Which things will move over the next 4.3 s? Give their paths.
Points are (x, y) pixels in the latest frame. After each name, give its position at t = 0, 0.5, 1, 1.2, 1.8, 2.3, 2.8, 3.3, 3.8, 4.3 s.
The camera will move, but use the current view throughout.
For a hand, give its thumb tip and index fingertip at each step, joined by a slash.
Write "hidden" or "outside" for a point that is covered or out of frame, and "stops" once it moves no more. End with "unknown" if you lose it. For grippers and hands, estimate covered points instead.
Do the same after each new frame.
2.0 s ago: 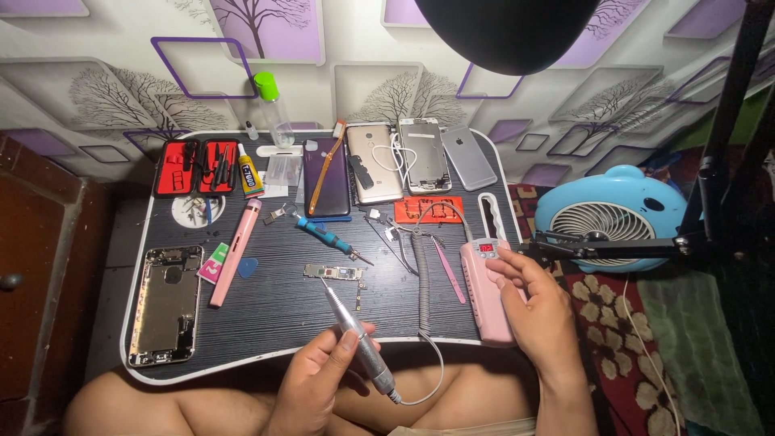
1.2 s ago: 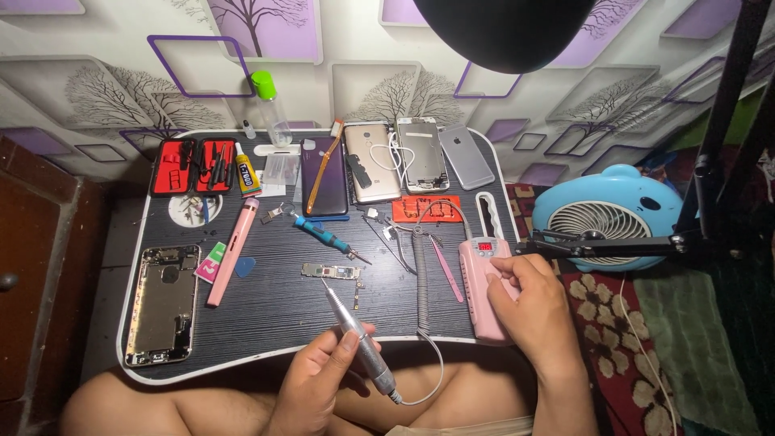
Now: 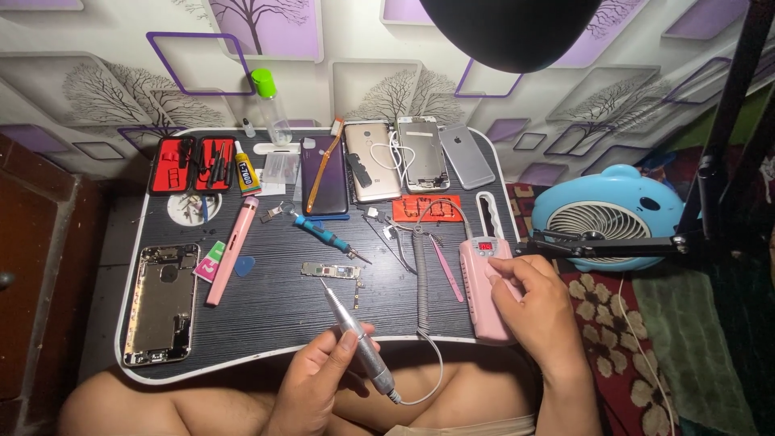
silver rotary grinder pen: (361, 344) (362, 344) (362, 344) (364, 344) (364, 344) (363, 342) (363, 340) (373, 336) (390, 318) (392, 309)
left hand: (351, 335)/(373, 331) (352, 333)/(374, 330) (351, 333)/(373, 331) (352, 332)/(374, 330) (352, 332)/(374, 330) (353, 332)/(375, 329) (353, 330)/(375, 328) (363, 324)/(382, 321) (385, 304)/(394, 333) (310, 263)/(313, 252)
right hand: (499, 281)/(492, 262) (499, 280)/(492, 262) (500, 282)/(493, 263) (500, 282)/(493, 262) (499, 283)/(494, 264) (501, 283)/(493, 264) (503, 282)/(502, 261) (511, 350)/(510, 359) (374, 336)/(402, 273) (360, 297)/(368, 285)

